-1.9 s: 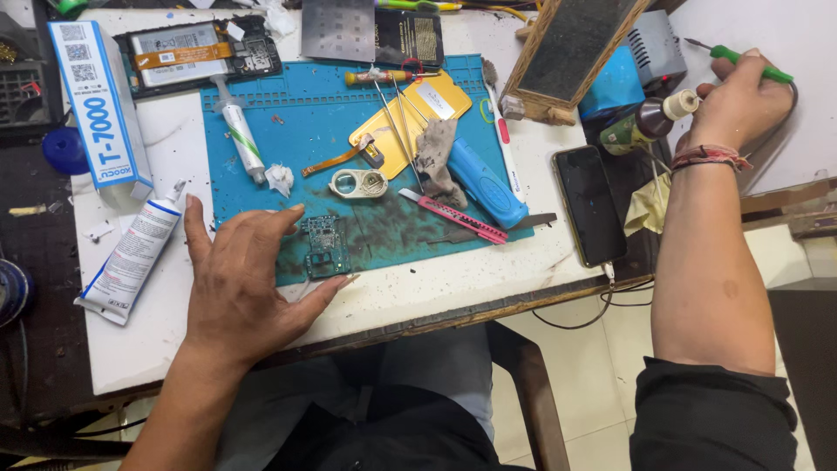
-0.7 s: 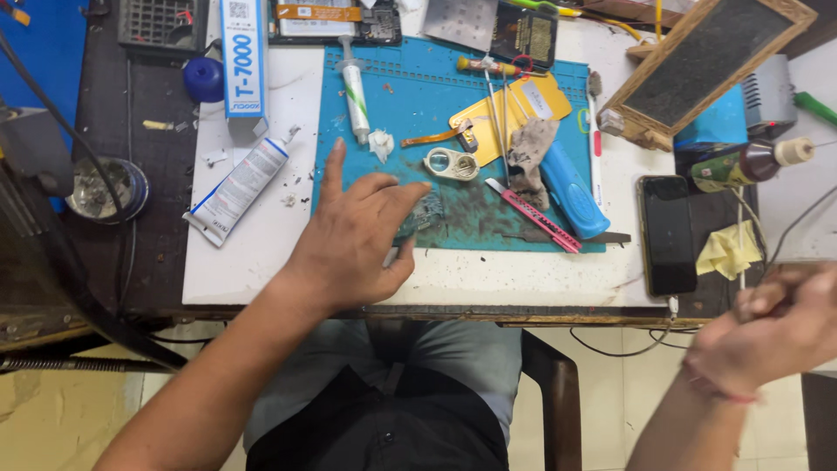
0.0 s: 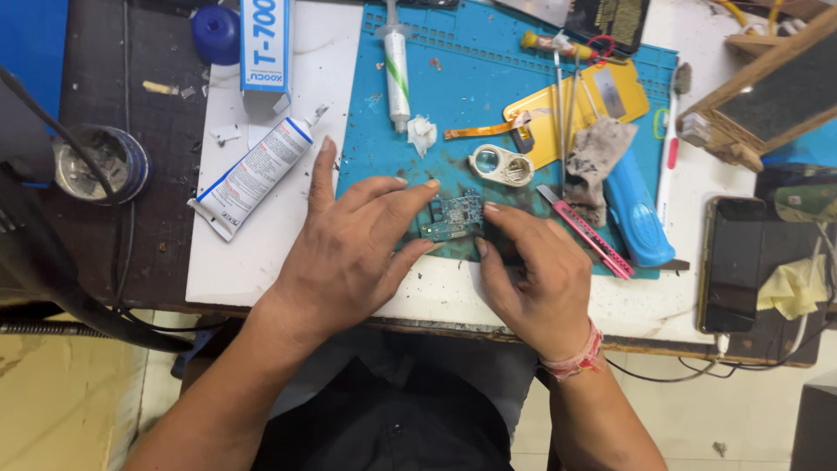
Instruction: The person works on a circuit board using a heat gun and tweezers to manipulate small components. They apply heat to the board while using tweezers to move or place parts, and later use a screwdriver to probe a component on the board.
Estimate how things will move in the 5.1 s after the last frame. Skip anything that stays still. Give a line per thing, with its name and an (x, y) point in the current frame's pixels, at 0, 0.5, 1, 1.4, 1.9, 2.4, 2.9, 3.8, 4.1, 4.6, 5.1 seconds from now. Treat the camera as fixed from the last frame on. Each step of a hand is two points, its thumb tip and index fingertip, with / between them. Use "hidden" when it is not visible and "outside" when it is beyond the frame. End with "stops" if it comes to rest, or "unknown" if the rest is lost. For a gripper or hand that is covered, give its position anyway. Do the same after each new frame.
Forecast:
small circuit board: (452, 217) (446, 184) (445, 184) (445, 183) (448, 187) (451, 187) (449, 188) (488, 314) (475, 319) stops
black and yellow heat gun: (24, 235) (24, 235) (24, 235) (24, 235) (24, 235) (24, 235) (24, 235) (24, 235) (24, 235) outside (427, 444)
left hand: (428, 249)/(431, 183) (434, 238)/(429, 182) (426, 237)/(426, 189) (426, 236)/(426, 191) (426, 240)/(423, 203) (426, 238)/(423, 204) (429, 245)/(422, 205) (396, 330)/(380, 328) (213, 365)/(171, 367) outside outside
right hand: (483, 245)/(489, 207) (477, 241)/(489, 208) (480, 240)/(487, 205) (479, 242)/(489, 208) (481, 244)/(489, 207) (480, 243)/(490, 207) (479, 243)/(490, 205) (477, 294)/(504, 229) (467, 278)/(498, 236) (491, 300)/(512, 290) (403, 414)/(409, 435)

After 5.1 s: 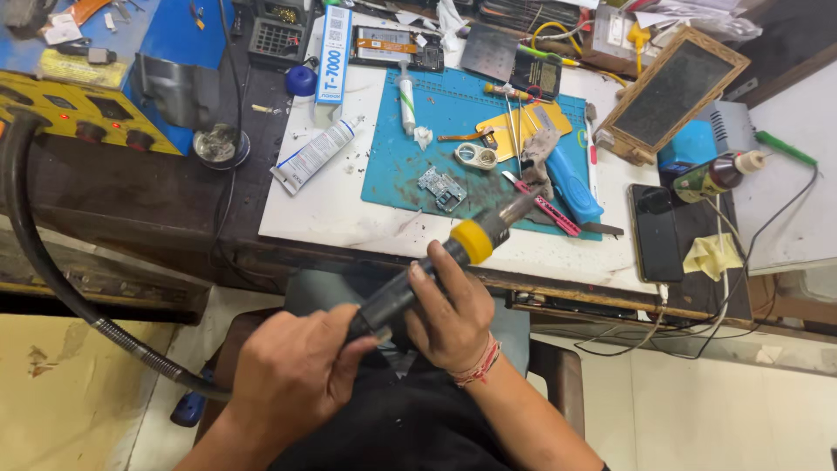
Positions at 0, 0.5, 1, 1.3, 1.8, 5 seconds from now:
black and yellow heat gun: (425, 275) (379, 307) (402, 157) (441, 148) (418, 136) hidden
metal tweezers: (515, 133) (515, 133) (515, 133) (535, 182) (576, 230) (501, 219)
left hand: (368, 329)/(351, 303) (376, 373)/(337, 279) (401, 107)/(397, 118) (474, 104)/(461, 135) (451, 104)/(445, 132) unknown
right hand: (410, 298)/(414, 271) (385, 333)/(371, 301) (546, 232)/(552, 226) (545, 209)/(552, 218) (555, 235)/(564, 236) (496, 259)/(501, 244)

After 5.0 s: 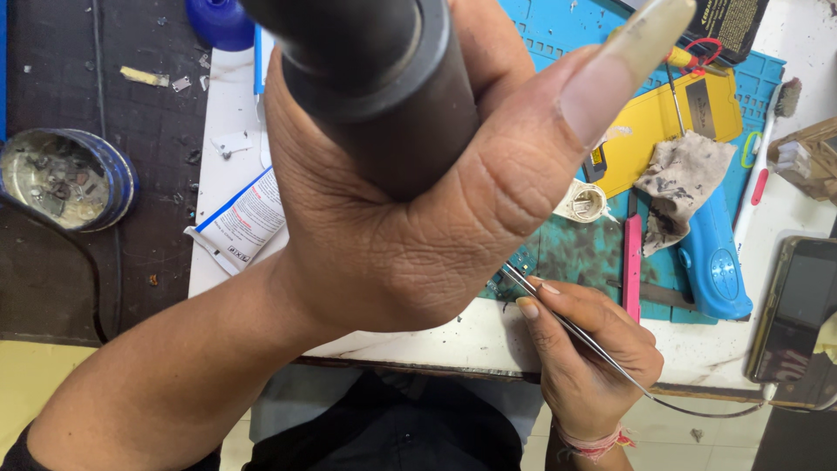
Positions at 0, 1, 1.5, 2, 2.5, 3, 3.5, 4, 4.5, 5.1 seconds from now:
black and yellow heat gun: hidden hidden hidden (401, 146) (407, 162) (398, 174) (399, 171) stops
metal tweezers: (575, 330) (576, 330) (583, 331) (590, 333) stops

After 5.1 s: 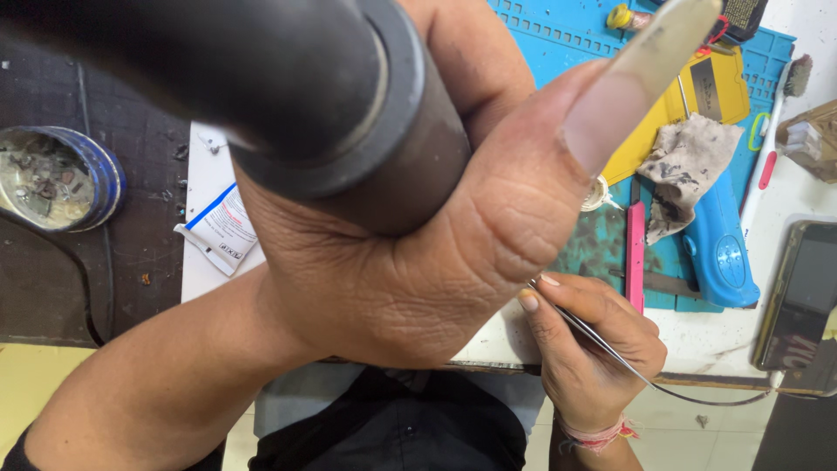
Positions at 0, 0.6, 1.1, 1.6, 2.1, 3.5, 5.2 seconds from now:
left hand: (531, 144)/(624, 64) (549, 171)/(642, 112) (554, 172)/(631, 130) (601, 140)/(618, 146) (605, 104)/(502, 188) (601, 121)/(509, 195) (614, 127)/(510, 199)

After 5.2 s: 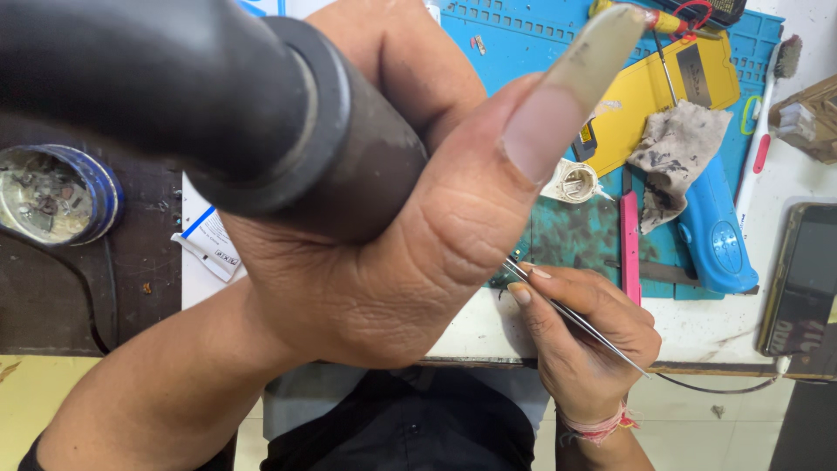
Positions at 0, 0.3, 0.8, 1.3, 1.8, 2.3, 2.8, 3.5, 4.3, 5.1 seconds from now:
black and yellow heat gun: (337, 157) (333, 158) (269, 148) (327, 186) (330, 289) (323, 378) outside outside outside outside
metal tweezers: (574, 317) (574, 315) (575, 299) (610, 302) (651, 323) (629, 325) (640, 360) (618, 339) (591, 372) (584, 350)
left hand: (539, 115)/(457, 191) (539, 125)/(463, 191) (427, 63)/(403, 99) (339, 66)/(392, 41) (306, 198)/(350, 138) (289, 259)/(291, 214) unknown
right hand: (523, 285)/(537, 270) (525, 284)/(536, 268) (540, 283)/(556, 268) (579, 285)/(595, 276) (620, 296)/(638, 285) (598, 303)/(621, 291) (615, 333)/(641, 322) (587, 313)/(608, 299) (563, 351)/(593, 338) (552, 322)/(587, 313)

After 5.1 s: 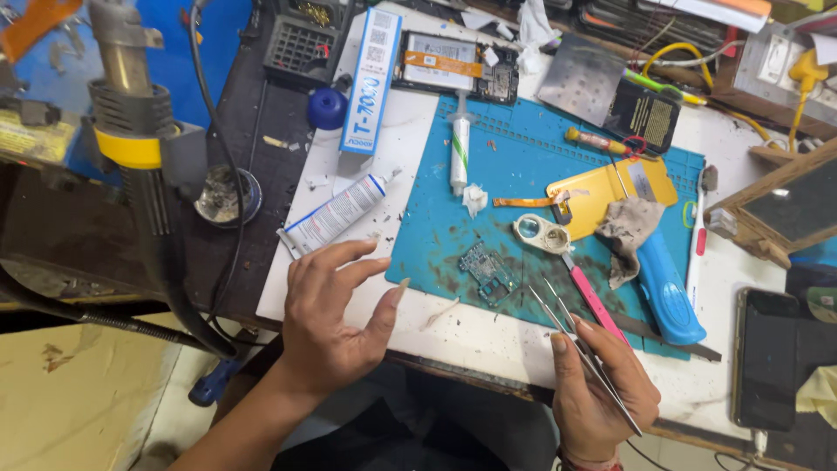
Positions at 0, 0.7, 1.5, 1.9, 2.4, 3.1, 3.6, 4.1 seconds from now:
metal tweezers: (586, 356) (579, 352) (509, 337) (504, 339) (504, 342) (585, 349) (541, 346) (525, 344)
white syringe with green stripe: (459, 150) (463, 151) (424, 261) (426, 261) (426, 258) (420, 185) (407, 194) (407, 194)
left hand: (397, 294)/(384, 261) (444, 155)/(463, 140) (424, 289)/(415, 262) (424, 291)/(416, 265) (424, 291)/(416, 264) (431, 235)/(436, 190) (444, 293)/(441, 262) (444, 299)/(441, 268)
right hand: (559, 336)/(583, 323) (552, 333)/(577, 319) (478, 322)/(498, 308) (474, 321)/(494, 310) (473, 321)/(492, 312) (560, 335)/(572, 318) (525, 339)/(532, 318) (515, 355)/(518, 328)

